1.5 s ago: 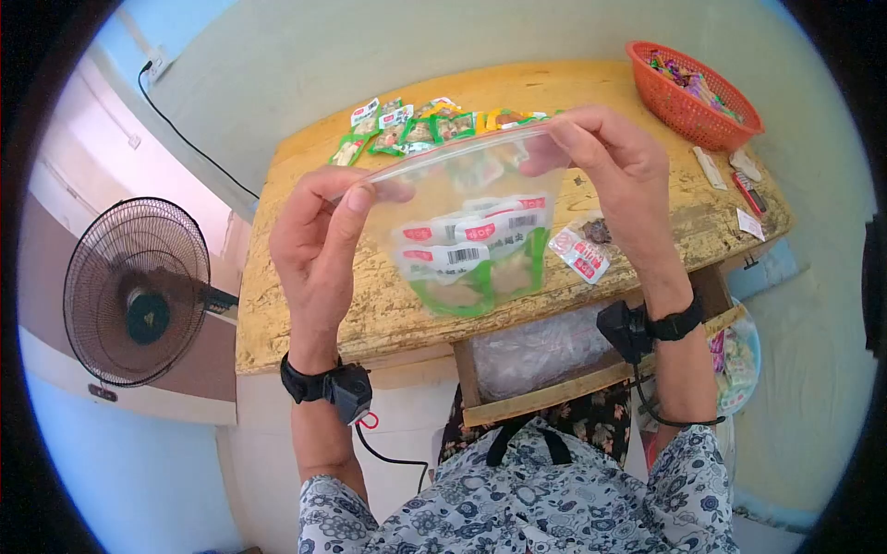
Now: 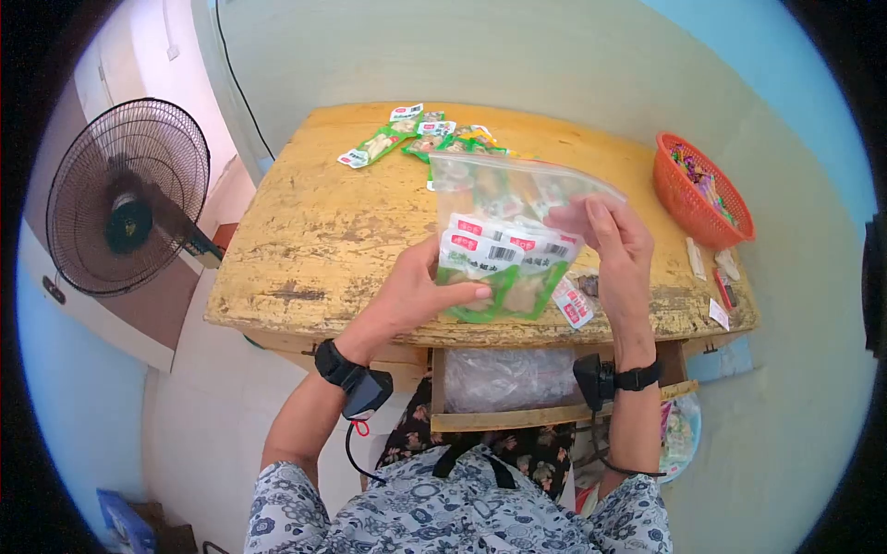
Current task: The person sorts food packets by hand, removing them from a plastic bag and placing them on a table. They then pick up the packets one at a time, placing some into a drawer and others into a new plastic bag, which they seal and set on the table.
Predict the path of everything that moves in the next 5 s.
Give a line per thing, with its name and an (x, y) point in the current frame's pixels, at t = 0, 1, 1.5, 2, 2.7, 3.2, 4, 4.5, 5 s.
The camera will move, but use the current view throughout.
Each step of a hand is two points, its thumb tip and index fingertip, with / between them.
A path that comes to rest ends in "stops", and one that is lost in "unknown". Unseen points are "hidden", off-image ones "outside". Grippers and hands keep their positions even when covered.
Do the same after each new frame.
clear zip bag of green snack packets: (510, 242) (527, 271) (531, 235) (495, 233) (482, 240) (494, 251) (489, 252) (493, 264) (504, 254)
left hand: (487, 292)/(483, 249) (521, 297)/(516, 266) (487, 266)/(485, 228) (459, 269)/(451, 232) (453, 276)/(446, 239) (477, 304)/(464, 253) (482, 300)/(470, 266) (475, 296)/(471, 269) (478, 294)/(471, 261)
right hand: (594, 205)/(573, 202) (589, 256)/(574, 255) (621, 211)/(604, 201) (579, 228)/(572, 220) (532, 292)/(544, 289) (551, 303)/(563, 303) (550, 296)/(558, 283) (543, 302)/(544, 275) (563, 222)/(560, 195)

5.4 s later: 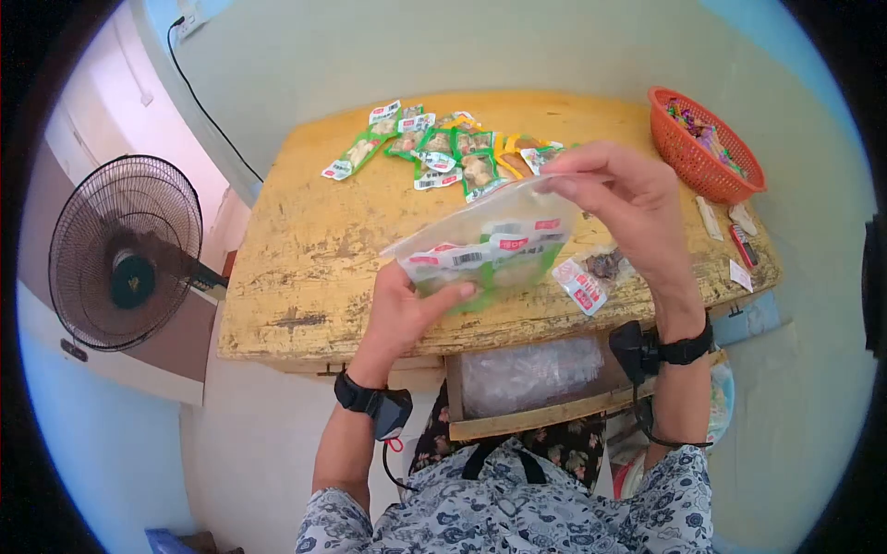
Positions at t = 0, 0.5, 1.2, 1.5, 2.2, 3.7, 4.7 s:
clear zip bag of green snack packets: (485, 247) (489, 242) (486, 264) (492, 267) (479, 269) (707, 405) (696, 394)
left hand: (471, 292)/(462, 253) (474, 285)/(468, 234) (474, 293)/(381, 193) (469, 301)/(432, 194) (456, 292)/(453, 254) (463, 292)/(460, 254) (465, 295)/(462, 258)
right hand: (561, 185)/(550, 173) (559, 173)/(548, 171) (524, 220)/(520, 208) (522, 230)/(511, 217) (500, 258)/(487, 224) (723, 412)/(718, 408) (717, 394)/(714, 388)

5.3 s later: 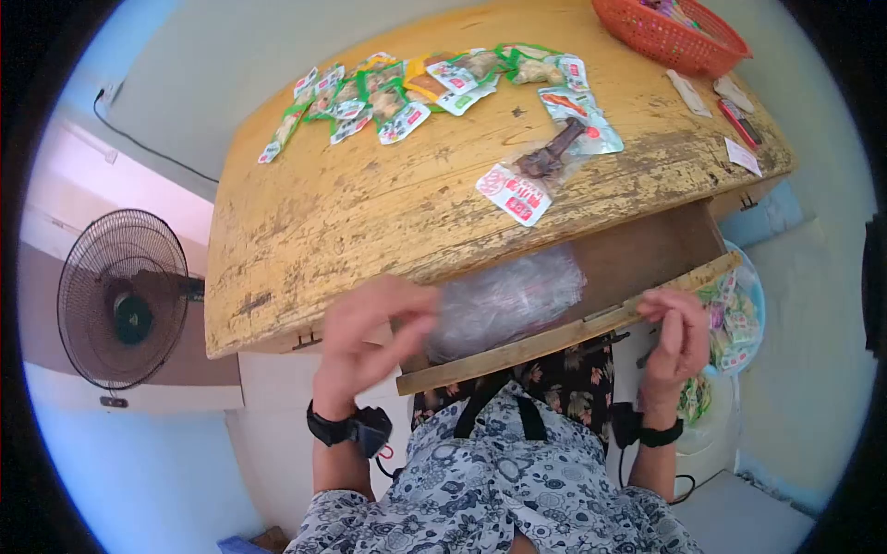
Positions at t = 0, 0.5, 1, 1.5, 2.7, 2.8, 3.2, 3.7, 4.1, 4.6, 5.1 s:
clear zip bag with red seal: hidden (498, 299) (433, 276) (482, 267) (501, 266) (470, 291) (323, 319) (226, 312) (266, 268) (305, 238) (301, 246)
green snack packet with white label: (467, 69) (467, 69) (467, 69) (467, 69) (467, 69) (467, 69) (467, 69) (467, 69) (467, 69) (468, 70) (489, 61)
left hand: (422, 326)/(429, 297) (453, 337)/(458, 324) (368, 262)/(384, 254) (387, 252)/(385, 230) (436, 303)/(443, 289) (418, 331)/(428, 317) (355, 412)/(339, 396) (244, 304)/(243, 307) (301, 235)/(306, 238) (335, 237)/(336, 233) (334, 239)/(333, 241)
right hand: (672, 313)/(662, 298) (574, 306)/(572, 298) (543, 308)/(541, 265) (562, 261)/(571, 256) (546, 290)/(548, 238) (514, 296)/(514, 239) (319, 281)/(331, 267) (229, 311)/(227, 313) (325, 182)/(331, 179) (438, 95)/(454, 66) (486, 61)/(488, 52)

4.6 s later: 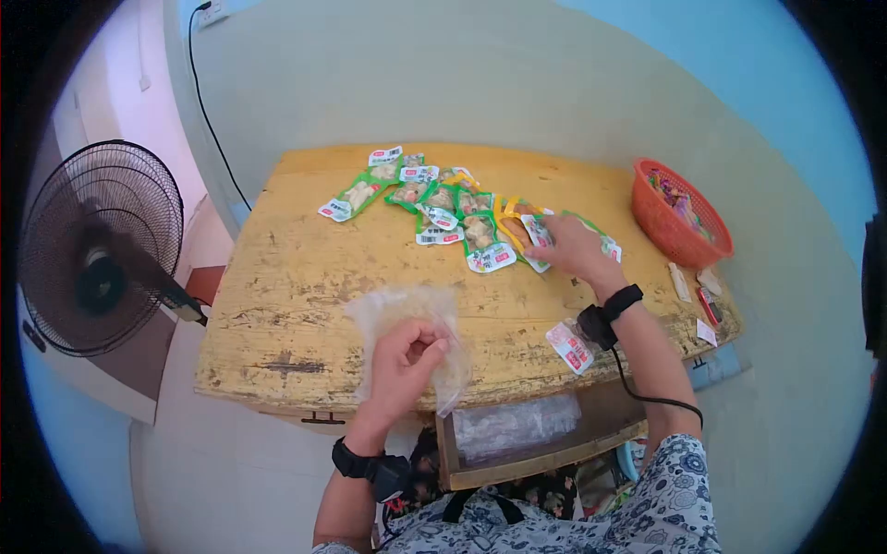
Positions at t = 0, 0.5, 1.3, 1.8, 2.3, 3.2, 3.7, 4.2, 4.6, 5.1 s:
clear zip bag with red seal: (409, 332) (410, 341) (431, 340) (472, 344) (491, 360) (473, 332) (475, 334) (472, 339) (485, 330) (497, 327)
green snack packet with white label: (546, 230) (567, 232) (517, 343) (545, 357) (493, 380) (506, 352) (510, 353) (508, 353) (495, 348) (476, 343)
green snack packet with white label: (601, 253) (601, 253) (601, 253) (601, 253) (601, 253) (601, 253) (587, 256) (597, 323) (551, 364) (536, 342)
left hand: (444, 344)/(445, 341) (449, 347)/(446, 348) (474, 349)/(468, 348) (528, 368)/(524, 368) (500, 340)/(505, 338) (488, 337)/(488, 339) (491, 338)/(490, 340) (493, 336)/(490, 327) (530, 355)/(526, 339) (526, 377)/(525, 352)
right hand: (531, 248)/(545, 226) (578, 239)/(580, 231) (558, 345)/(559, 335) (576, 363)/(583, 350) (516, 380)/(516, 362) (605, 254)/(618, 228) (601, 271)/(607, 259) (622, 314)/(629, 310) (558, 347)/(568, 342) (562, 333)/(570, 328)

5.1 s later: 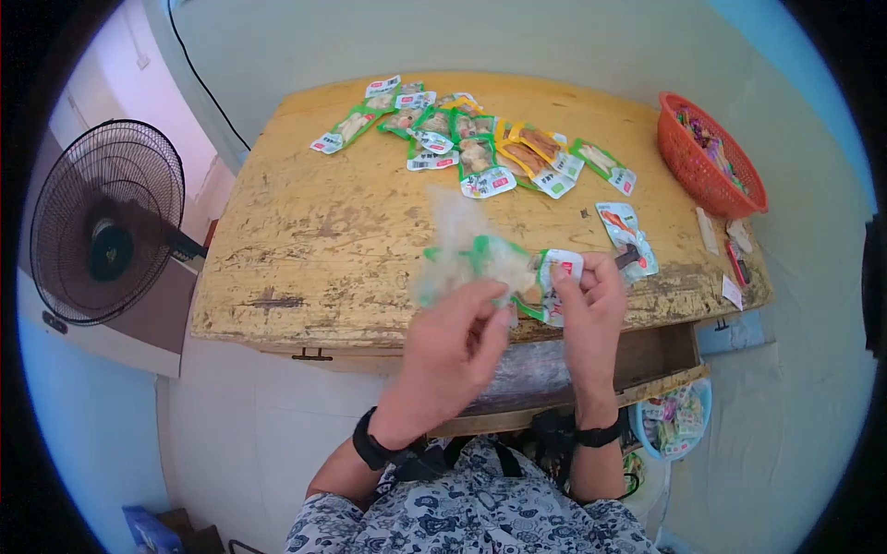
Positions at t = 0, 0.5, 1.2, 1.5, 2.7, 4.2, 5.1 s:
clear zip bag with red seal: (468, 256) (434, 278) (444, 278) (443, 276) (433, 263) (449, 271) (412, 276)
green snack packet with white label: (450, 274) (453, 290) (455, 307) (458, 303) (463, 293) hidden hidden
green snack packet with white label: (524, 277) (472, 290) (454, 252) (451, 249) (418, 229) (469, 256) (425, 252)
green snack packet with white label: (481, 165) (481, 165) (481, 165) (481, 165) (475, 165) (514, 317) (426, 307)
left hand: (502, 318)/(501, 288) (436, 294)/(419, 248) (438, 325)/(411, 252) (429, 318)/(426, 280) (452, 310)/(444, 275) (477, 305)/(478, 300) (417, 318)/(384, 266)
right hand: (556, 269)/(566, 264) (515, 290)/(525, 291) (496, 251)/(505, 249) (519, 265)/(527, 242) (496, 187)/(520, 185) (551, 302)/(555, 300) (478, 286)/(482, 283)

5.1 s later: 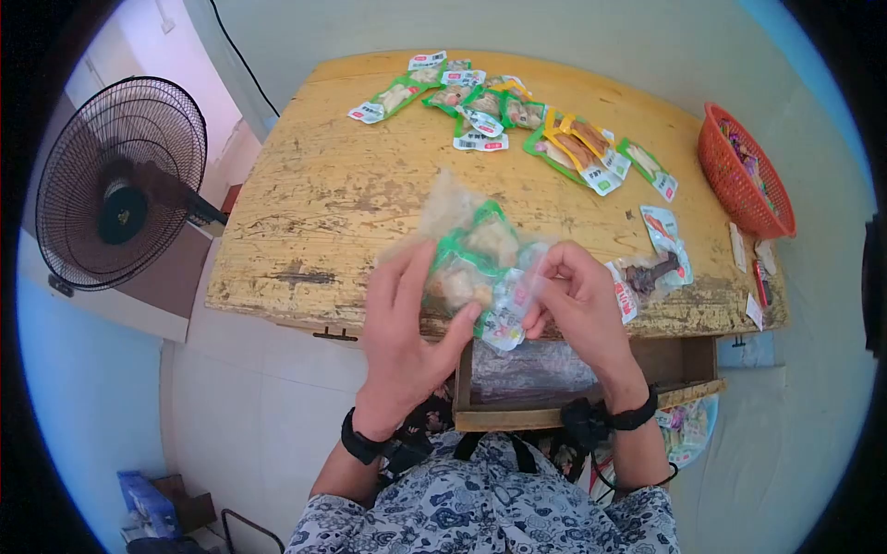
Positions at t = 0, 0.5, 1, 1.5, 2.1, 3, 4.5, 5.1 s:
clear zip bag with red seal: (464, 263) (471, 263) (457, 258) (464, 257) (485, 264) (514, 241) (522, 271) (539, 201)
green snack packet with white label: (495, 241) (488, 235) (477, 236) (484, 232) (508, 233) hidden hidden hidden
green snack packet with white label: (523, 114) (523, 114) (522, 114) (531, 96) (633, 267) (580, 300) (527, 258) hidden
left hand: (466, 308)/(437, 250) (468, 309)/(438, 264) (468, 311)/(434, 264) (471, 308)/(436, 260) (467, 309)/(448, 264) (530, 269)/(529, 267) (495, 263)/(500, 258) (435, 130)/(441, 127)
right hand: (532, 281)/(536, 278) (571, 185)/(575, 190) (531, 126)/(529, 104) (528, 105)/(544, 105) (634, 291)/(648, 264) (609, 287)/(604, 277) (559, 327)/(574, 316) (628, 128)/(626, 164)

